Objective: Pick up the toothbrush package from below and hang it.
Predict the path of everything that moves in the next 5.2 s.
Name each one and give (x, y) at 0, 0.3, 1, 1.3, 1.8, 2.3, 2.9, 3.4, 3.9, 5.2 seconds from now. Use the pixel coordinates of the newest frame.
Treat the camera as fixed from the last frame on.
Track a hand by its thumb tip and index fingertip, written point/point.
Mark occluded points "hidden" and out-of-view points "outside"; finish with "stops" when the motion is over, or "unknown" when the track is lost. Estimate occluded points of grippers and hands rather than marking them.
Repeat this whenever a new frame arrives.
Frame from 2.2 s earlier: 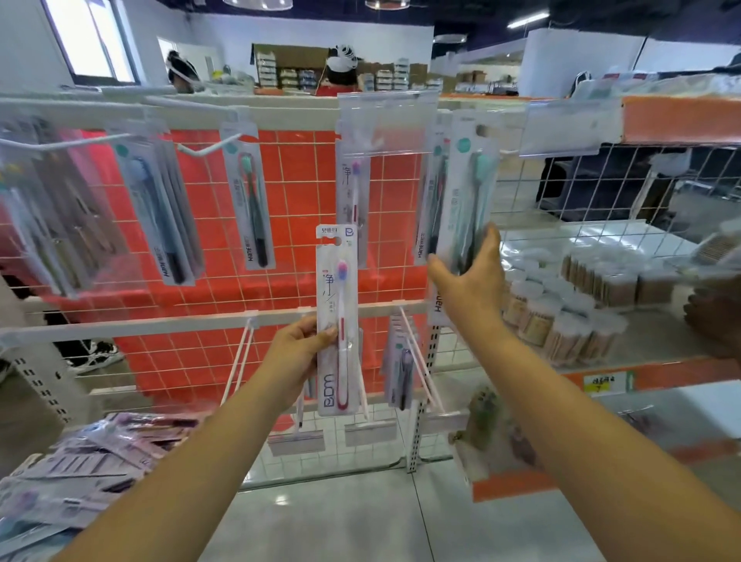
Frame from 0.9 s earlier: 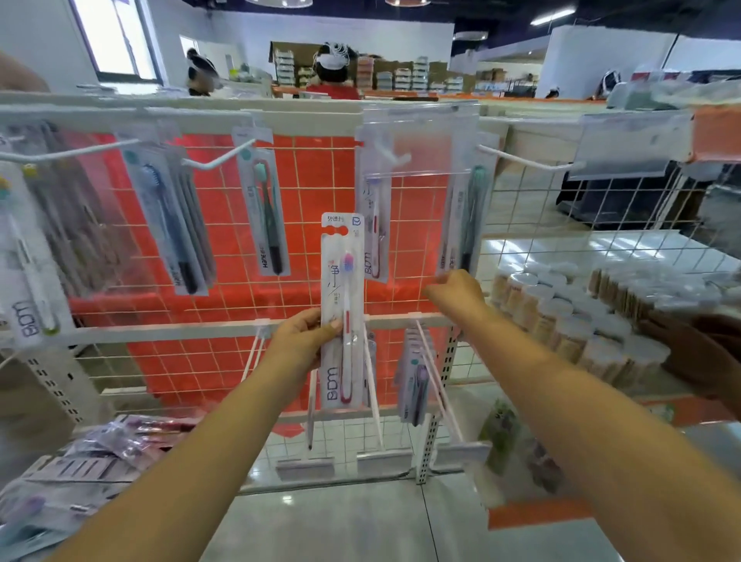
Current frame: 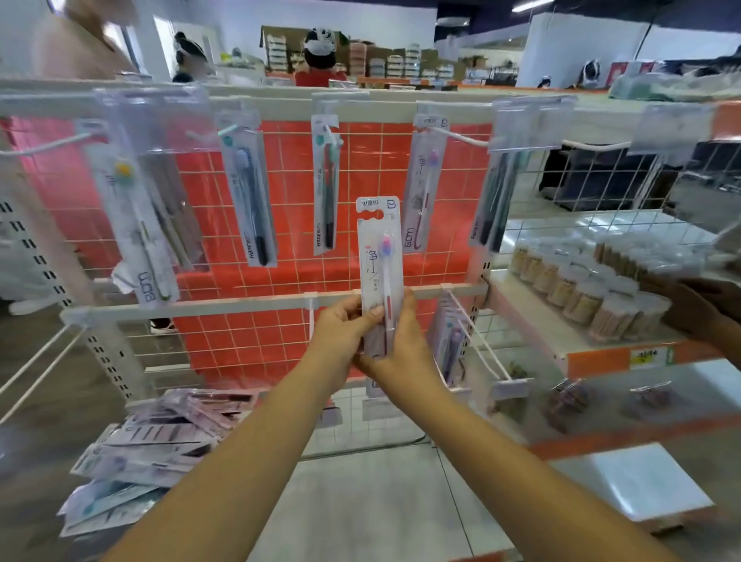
pink BOM toothbrush package: (381, 276) (408, 284) (463, 417) (450, 459) (439, 442) (425, 439) (452, 431) (477, 439) (490, 443) (407, 463)
left hand: (381, 308)/(387, 295) (370, 326)/(378, 326) (391, 483)/(386, 481) (383, 495)/(384, 494) (379, 475)/(380, 472) (364, 461)/(366, 460) (377, 458)/(379, 456) (400, 459)/(401, 458) (415, 469)/(416, 468) (356, 492)/(357, 490)
right hand: (338, 340)/(392, 279) (391, 356)/(434, 289) (450, 478)/(483, 421) (434, 504)/(470, 463) (424, 487)/(455, 447) (411, 477)/(438, 435) (432, 465)/(464, 429) (455, 471)/(491, 437) (465, 476)/(502, 441) (394, 505)/(421, 456)

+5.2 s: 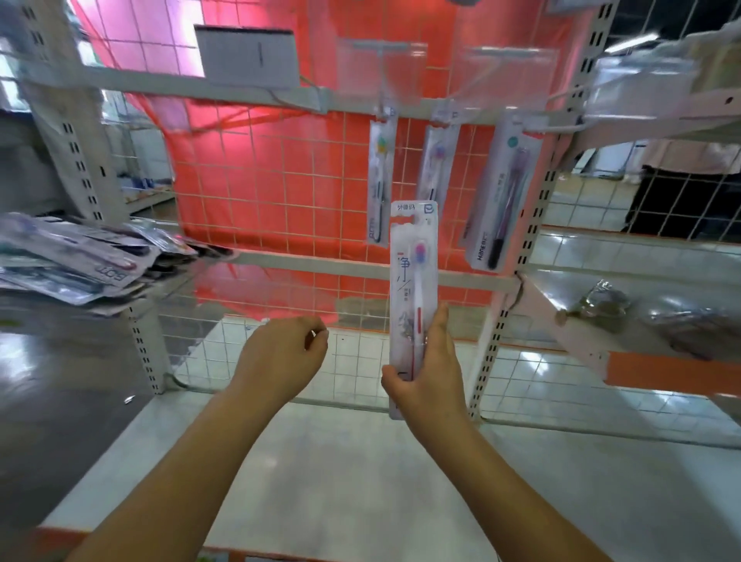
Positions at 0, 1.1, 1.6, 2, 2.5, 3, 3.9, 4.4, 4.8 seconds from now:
pink BOM toothbrush package: (413, 301) (387, 197) (415, 190) (424, 176) (453, 139) (470, 140) outside outside outside
left hand: (321, 323)/(327, 331) (290, 217)/(295, 225) (295, 218)/(298, 225) (305, 213)/(311, 218) (334, 155)/(340, 165) (342, 167)/(344, 186) outside outside outside
right hand: (382, 366)/(440, 297) (335, 304)/(454, 177) (354, 299)/(468, 185) (357, 282)/(472, 179) (389, 245)/(522, 132) (389, 238)/(529, 109) outside outside outside

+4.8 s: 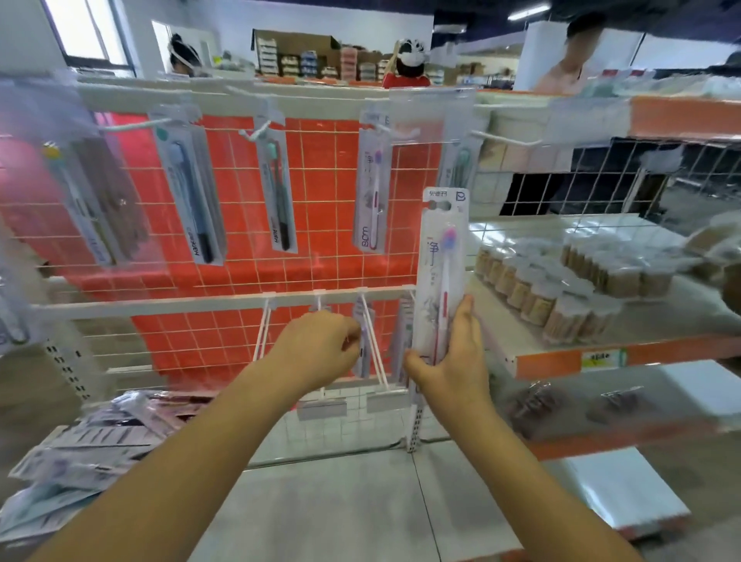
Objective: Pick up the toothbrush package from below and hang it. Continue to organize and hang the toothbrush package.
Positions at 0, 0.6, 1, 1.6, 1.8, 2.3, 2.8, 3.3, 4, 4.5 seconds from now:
pink BOM toothbrush package: (440, 284) (424, 206) (402, 214) (382, 191) (381, 191) (376, 198) stops
left hand: (357, 331)/(359, 340) (357, 327)/(356, 339) (342, 314)/(344, 320) (329, 281)/(331, 286) (320, 277)/(322, 286) (301, 306)/(302, 314) (249, 338)/(246, 347) (98, 386)/(107, 392) outside outside
right hand: (407, 349)/(466, 285) (403, 270)/(462, 198) (387, 290)/(435, 222) (374, 235)/(408, 186) (367, 233)/(405, 185) (362, 296)/(388, 236) (306, 326)/(302, 308) (174, 378)/(185, 368) (21, 468)/(39, 452) (81, 493)/(86, 481)

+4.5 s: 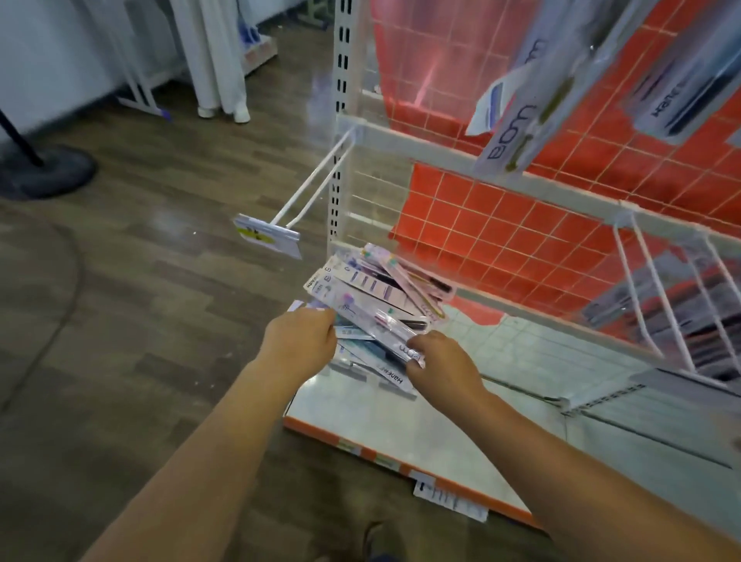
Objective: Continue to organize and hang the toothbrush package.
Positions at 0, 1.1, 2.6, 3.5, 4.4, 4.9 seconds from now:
pink BOM toothbrush package: (368, 315) (353, 308) (430, 322) outside outside hidden
teal Hane toothbrush package: (361, 345) (361, 345) (380, 307) (571, 342) outside outside
left hand: (330, 315)/(327, 319) (323, 343)/(318, 348) (404, 342)/(411, 343) (560, 371)/(573, 366) outside outside
right hand: (413, 355)/(404, 340) (375, 335)/(381, 303) (399, 345)/(416, 324) (636, 380)/(698, 352) outside outside

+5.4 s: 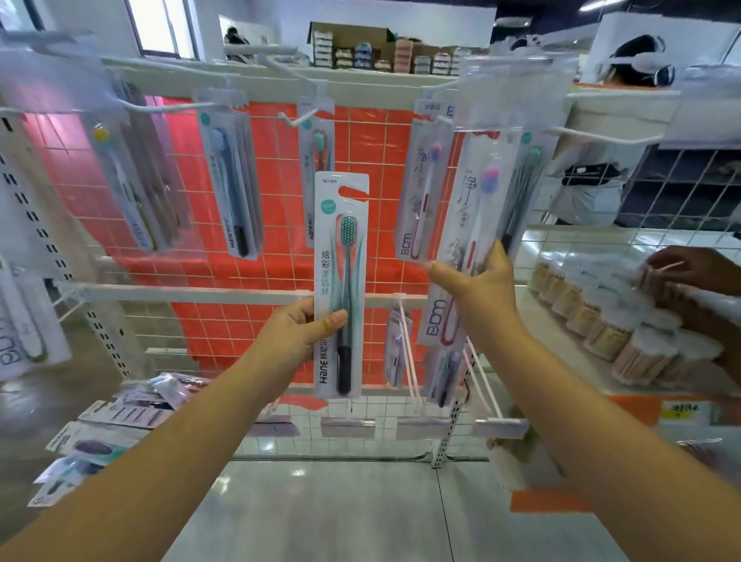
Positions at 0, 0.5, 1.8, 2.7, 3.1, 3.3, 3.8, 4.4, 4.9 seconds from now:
pink BOM toothbrush package: (469, 232) (436, 205) (438, 197) stops
teal Hane toothbrush package: (340, 285) (333, 275) (327, 331) (324, 269) (309, 260) (285, 243) (304, 227) (299, 226) (324, 207)
left hand: (345, 310)/(353, 303) (340, 293)/(347, 286) (336, 359)/(342, 344) (269, 319)/(277, 315) (275, 318)/(281, 315) (272, 320)/(278, 315) (254, 314)/(260, 310) (258, 310)/(266, 306) (253, 311)/(260, 310)
right hand: (421, 261)/(453, 233) (400, 234)/(420, 222) (288, 401)/(324, 308) (287, 336)/(322, 255) (287, 324)/(314, 244) (274, 305)/(294, 219) (279, 285)/(319, 214) (279, 281)/(315, 219) (306, 248)/(343, 196)

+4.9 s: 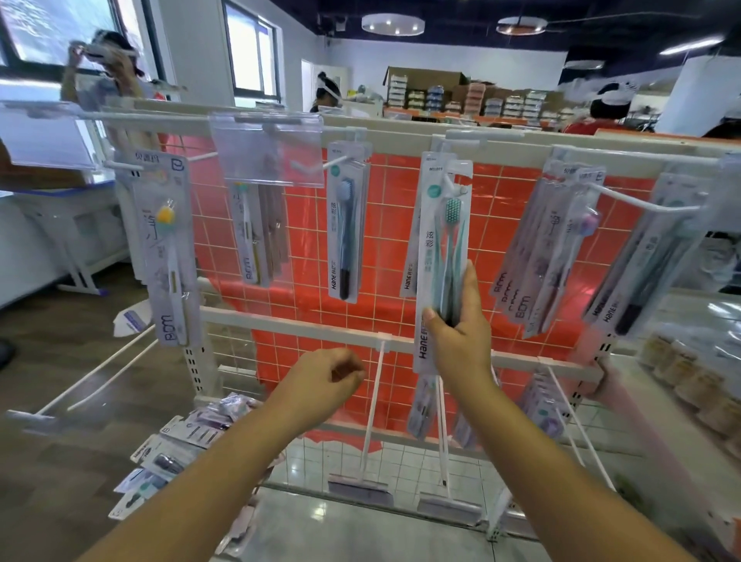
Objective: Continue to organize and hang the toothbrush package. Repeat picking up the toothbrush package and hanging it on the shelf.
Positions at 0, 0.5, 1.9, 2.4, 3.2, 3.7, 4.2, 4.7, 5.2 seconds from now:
teal Hane toothbrush package: (443, 264) (437, 238) (454, 235) (454, 235) (454, 235) (454, 235) (454, 235) (454, 235) hidden
yellow BOM toothbrush package: (170, 253) (170, 253) (137, 253) (209, 227) (178, 214) (176, 238) stops
left hand: (365, 367)/(369, 365) (355, 353)/(361, 352) (149, 343)/(161, 345) (172, 319)/(174, 325) (170, 320)/(179, 323) (147, 354)/(161, 352) (139, 403)/(150, 403) (132, 455)/(142, 455) (149, 478)/(162, 476)
right hand: (425, 307)/(469, 257) (421, 265)/(460, 236) (175, 234)/(177, 226) (236, 216)/(243, 214) (237, 271)/(238, 280) (216, 347)/(224, 343) (216, 409)/(213, 408) (203, 458)/(213, 447) (208, 472)/(214, 465)

